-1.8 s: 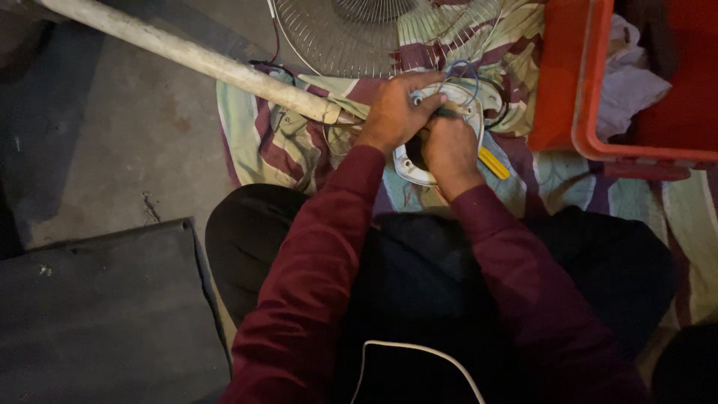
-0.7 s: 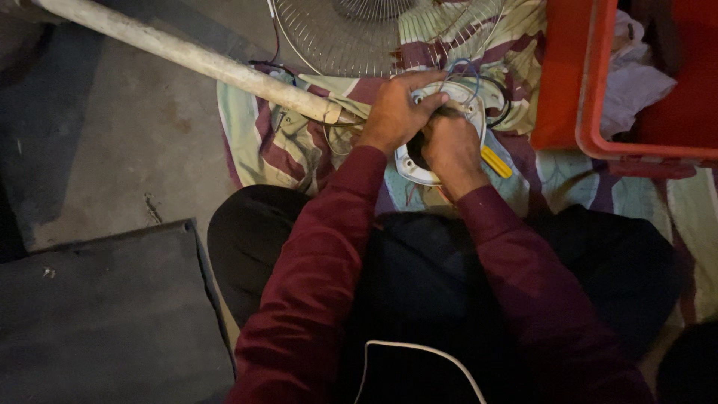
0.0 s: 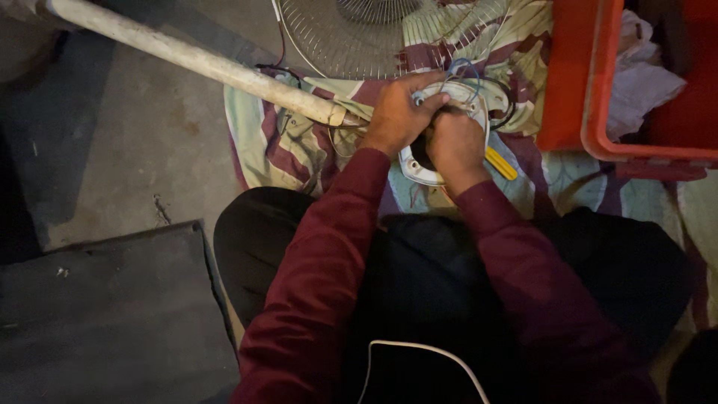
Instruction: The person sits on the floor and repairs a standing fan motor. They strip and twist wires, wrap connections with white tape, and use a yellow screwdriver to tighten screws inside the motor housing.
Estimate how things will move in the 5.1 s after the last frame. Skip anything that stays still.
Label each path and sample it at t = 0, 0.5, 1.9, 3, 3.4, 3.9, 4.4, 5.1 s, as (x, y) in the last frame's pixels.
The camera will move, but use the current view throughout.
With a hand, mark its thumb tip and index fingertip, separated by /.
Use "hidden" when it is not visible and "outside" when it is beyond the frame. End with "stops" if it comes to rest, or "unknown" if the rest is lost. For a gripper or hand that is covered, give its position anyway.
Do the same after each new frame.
left hand: (447, 98)/(441, 73) (448, 98)/(443, 73) (447, 100)/(444, 74) (448, 98)/(444, 73) (447, 100)/(443, 75) (440, 103)/(433, 78) (441, 106)/(437, 80) (437, 110)/(436, 84)
right hand: (426, 128)/(433, 126) (426, 132)/(432, 128) (424, 133)/(432, 133) (427, 130)/(429, 126) (426, 133)/(428, 129) (424, 132)/(426, 127) (425, 136)/(433, 131) (423, 166)/(414, 156)

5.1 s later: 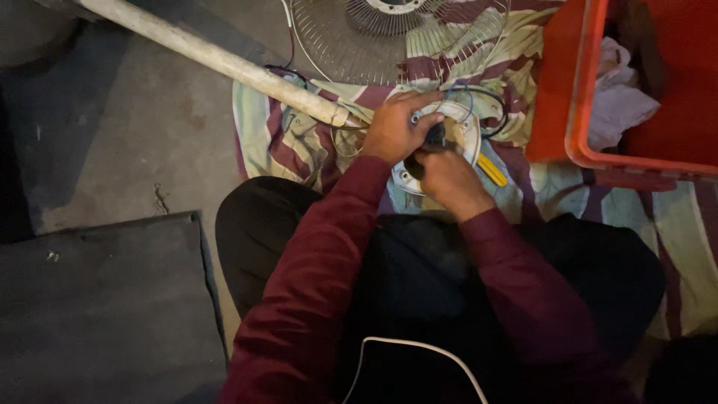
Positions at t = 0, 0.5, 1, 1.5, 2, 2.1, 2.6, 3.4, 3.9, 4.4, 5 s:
left hand: (440, 118)/(440, 94) (442, 117)/(438, 90) (427, 106)/(421, 84) (421, 102)/(414, 78) (425, 102)/(418, 80) (427, 103)/(421, 81) (426, 105)/(421, 83) (429, 105)/(423, 84) stops
right hand: (424, 171)/(415, 162) (459, 143)/(445, 129) (477, 166)/(473, 158) (420, 172)/(435, 152) (477, 146)/(495, 138) (485, 126)/(493, 116) (416, 143)/(422, 129) (421, 139)/(424, 137) (416, 146)/(420, 136) (419, 138)/(420, 125) (419, 137)/(422, 137)

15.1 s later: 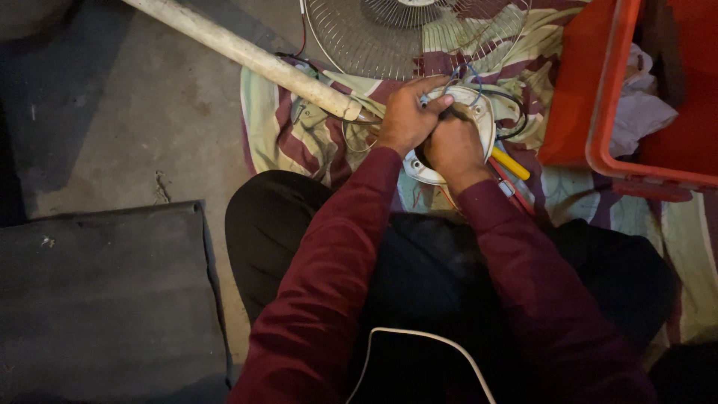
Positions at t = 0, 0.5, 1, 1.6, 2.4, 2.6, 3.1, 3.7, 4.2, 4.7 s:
yellow screwdriver: (506, 160) (506, 160) (506, 160) (506, 160) (506, 160) (506, 160) (510, 156) (628, 92) (587, 106) (582, 109)
left hand: (451, 99)/(445, 77) (448, 98)/(444, 76) (447, 98)/(440, 70) (463, 125)/(471, 100) (472, 123)/(471, 116) (470, 120)/(466, 114) (467, 118)/(465, 111) (470, 115)/(471, 109) stops
right hand: (429, 136)/(433, 129) (433, 133)/(435, 134) (460, 125)/(468, 119) (498, 113)/(488, 121) (500, 125)/(489, 133) (506, 152)/(506, 145) (500, 169)/(513, 153) (658, 74)/(636, 79) (617, 80)/(613, 74) (601, 83)/(598, 84)

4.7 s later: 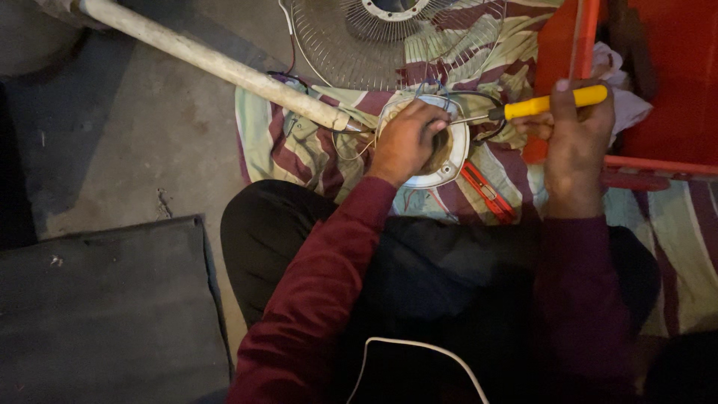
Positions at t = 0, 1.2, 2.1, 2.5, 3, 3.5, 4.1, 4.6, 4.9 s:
yellow screwdriver: (527, 108) (514, 110) (492, 118) (461, 127) (457, 126) (456, 122) (454, 122) (451, 124) (448, 124)
left hand: (442, 123)/(444, 119) (432, 110)/(433, 103) (396, 97)/(390, 94) (403, 97)/(400, 90) (407, 93)/(406, 86) stops
right hand: (564, 81)/(564, 83) (526, 100)/(520, 98) (495, 111)/(501, 106) (454, 126)/(465, 117) (449, 125)/(462, 117) (452, 120)/(466, 113) (450, 119)/(465, 111) (446, 123)/(461, 113) (442, 122)/(459, 111)

